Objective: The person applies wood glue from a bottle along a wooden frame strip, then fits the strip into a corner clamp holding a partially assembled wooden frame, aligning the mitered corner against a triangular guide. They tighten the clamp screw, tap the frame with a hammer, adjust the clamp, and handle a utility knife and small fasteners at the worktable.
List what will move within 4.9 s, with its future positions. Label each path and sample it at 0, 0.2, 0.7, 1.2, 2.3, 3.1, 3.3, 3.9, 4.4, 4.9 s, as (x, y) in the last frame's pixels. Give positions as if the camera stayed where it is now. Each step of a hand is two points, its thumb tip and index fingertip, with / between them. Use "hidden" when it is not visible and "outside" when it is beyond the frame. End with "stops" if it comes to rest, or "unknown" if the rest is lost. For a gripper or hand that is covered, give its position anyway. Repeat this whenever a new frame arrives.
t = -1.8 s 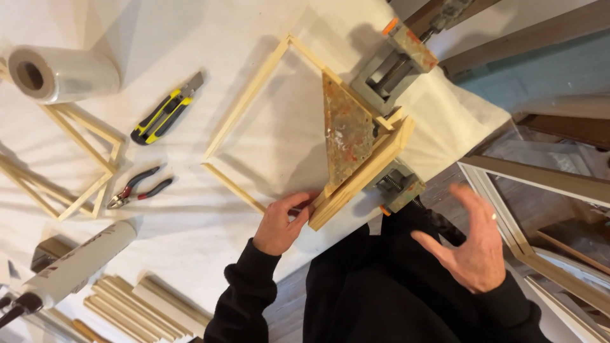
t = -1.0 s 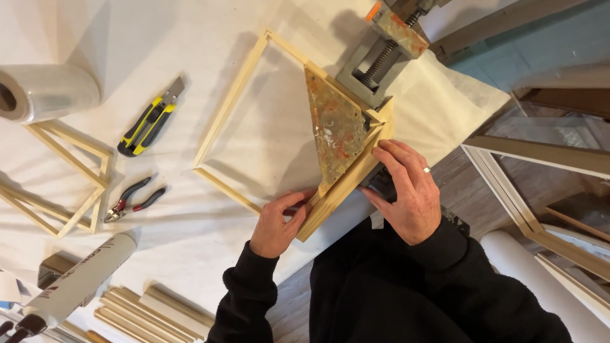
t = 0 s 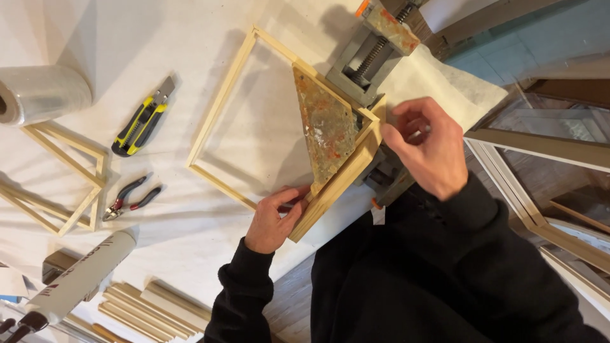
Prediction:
rectangular wooden frame: (276, 131) (277, 127) (277, 122) (280, 122) (286, 128) (283, 119) (278, 116) (275, 118) stops
right hand: (387, 129)/(397, 118) (377, 123)/(387, 113) (390, 121)/(384, 111) (390, 123)/(383, 111) (399, 142)/(408, 114) (385, 117)/(393, 100) (381, 115)/(395, 99) (441, 149)/(441, 138) (438, 207)/(426, 201) (428, 220)/(434, 198)

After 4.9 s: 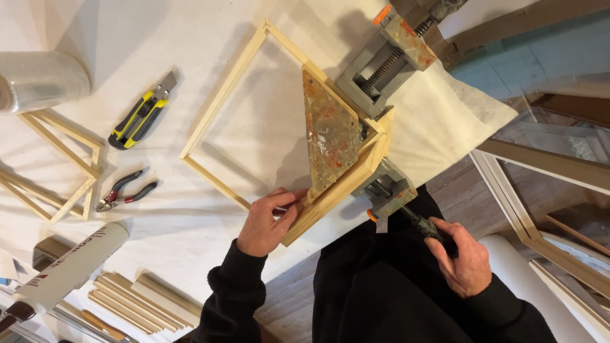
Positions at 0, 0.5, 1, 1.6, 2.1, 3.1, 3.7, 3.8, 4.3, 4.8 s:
rectangular wooden frame: (276, 129) (279, 126) (285, 136) (280, 138) (282, 129) (292, 132) stops
black clamp screw handle: (434, 233) (431, 231) (438, 239) (438, 240) (427, 228) (433, 216) (426, 248) stops
black clamp screw handle: (445, 8) (445, 8) (445, 8) (445, 8) (454, 8) (471, 9) (492, 35) stops
gray strip of metal fasteners: hidden hidden hidden hidden hidden (282, 241) (280, 235) (282, 238) (359, 333) outside
left hand: (294, 205)/(308, 190) (295, 205)/(309, 190) (299, 209)/(308, 196) (303, 208)/(305, 206) (300, 193)/(302, 188) (437, 200)/(444, 212) (284, 245)/(275, 237) (285, 247)/(280, 243) (358, 335)/(358, 323) outside
right hand: (428, 240)/(436, 219) (444, 227)/(429, 227) (438, 243)/(431, 227) (419, 244)/(436, 241) (422, 228)/(425, 234) (476, 25)/(488, 0) (524, 144)/(503, 127) (493, 202)/(475, 184) outside outside

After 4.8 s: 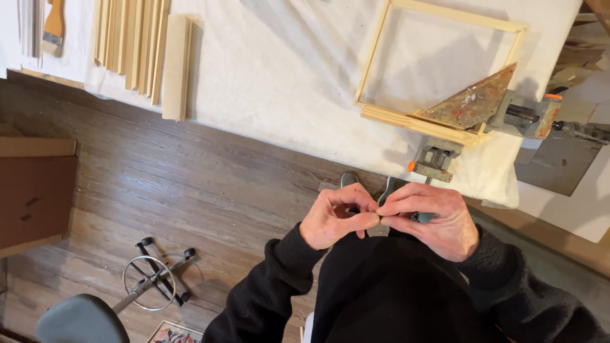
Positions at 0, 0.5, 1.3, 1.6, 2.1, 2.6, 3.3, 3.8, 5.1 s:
gray strip of metal fasteners: (374, 216) (355, 173) (311, 129) stops
small metal fastener: hidden (417, 203) (424, 212) (428, 226) (417, 247) (409, 256) (414, 278) (418, 284) (440, 288)
left hand: (376, 217)/(377, 214) (354, 181)/(357, 171) (418, 222)/(426, 210) (427, 239)/(430, 231) (419, 260)/(409, 257) (396, 280)/(391, 279) (387, 284)/(379, 287) (410, 304)/(407, 299) (430, 292)/(436, 279)
right hand: (389, 224)/(384, 210) (423, 211)/(419, 211) (435, 209)/(434, 223) (438, 224)/(439, 237) (430, 251)/(427, 252) (421, 259)/(431, 273) (422, 281)/(424, 288) (431, 284)/(429, 280) (446, 295)/(450, 284)

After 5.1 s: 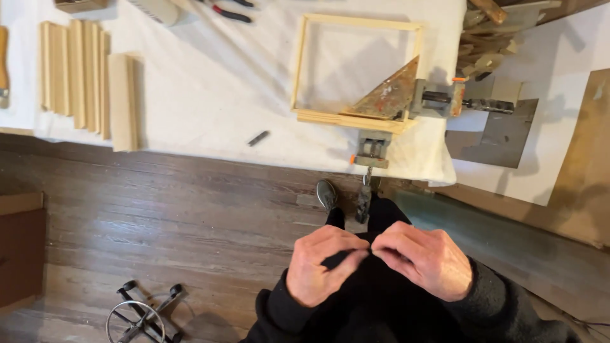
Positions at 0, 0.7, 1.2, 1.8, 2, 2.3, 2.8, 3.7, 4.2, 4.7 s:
wooden-handled hammer: (489, 9) hidden hidden (457, 155) (451, 152) (448, 156) (471, 172) (468, 174) (448, 156) (462, 155)
left hand: (360, 253)/(362, 240) (415, 134)/(421, 125) (412, 127)/(415, 120) (406, 128)/(406, 126) (405, 130)/(405, 126) (406, 130)/(405, 126) (404, 135)/(404, 123) (402, 130)/(406, 91) stops
right hand: (380, 256)/(380, 245) (498, 55)/(501, 44) (541, 24)/(529, 17) (470, 201)/(472, 174) (462, 198)/(464, 168) (460, 199)/(462, 169) (479, 217)/(488, 188) (474, 222)/(477, 212) (454, 196)/(459, 192) (465, 197)/(468, 189)

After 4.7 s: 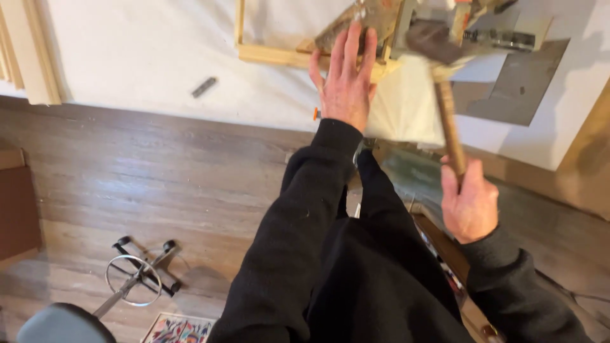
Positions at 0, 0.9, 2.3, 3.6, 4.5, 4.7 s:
black clamp screw handle: hidden hidden (364, 130) (342, 170) (341, 181) (336, 185)
black clamp screw handle: (507, 39) (507, 39) (507, 39) (522, 44) (522, 52) (515, 53)
wooden-handled hammer: (447, 112) (450, 108) outside stops
left hand: (373, 85)/(373, 30) (371, 81)/(372, 27) (381, 122)/(420, 97) (360, 156)/(335, 155) (355, 177)/(339, 177) (336, 183)/(339, 185)
right hand: (450, 166)/(455, 157) (449, 164)/(454, 156) outside (488, 69)/(495, 42) (513, 52)/(506, 83) (507, 58)/(504, 90)

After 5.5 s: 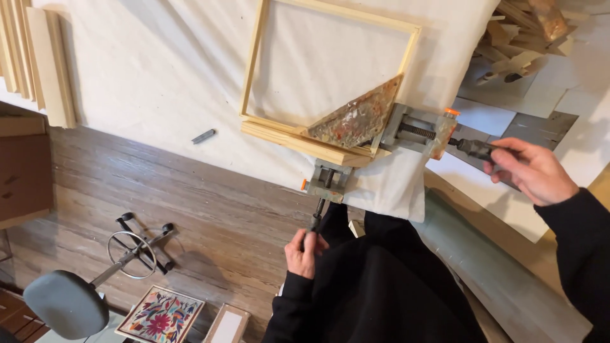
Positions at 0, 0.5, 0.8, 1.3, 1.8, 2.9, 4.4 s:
rectangular wooden frame: (325, 72) (325, 72) (325, 72) (325, 72) (331, 70) (308, 30) (297, 18)
paint-stained triangular block: (361, 117) (361, 117) (361, 117) (358, 119) (312, 65) stops
black clamp screw handle: (311, 234) (307, 219) stops
black clamp screw handle: (489, 152) (483, 136) stops
yellow and black utility knife: hidden hidden hidden outside outside outside (289, 146)
left hand: (310, 232)/(317, 238) (333, 199)/(287, 179) (343, 157)/(299, 123) (353, 149)/(301, 91) (264, 88)/(235, 67) outside (312, 166)/(325, 142)
right hand: (498, 155)/(490, 154) (487, 163)/(521, 136) (490, 158)/(516, 138) (480, 151)/(498, 124) (430, 30)/(439, 12) (202, 133)/(221, 98) (326, 175)/(331, 144)

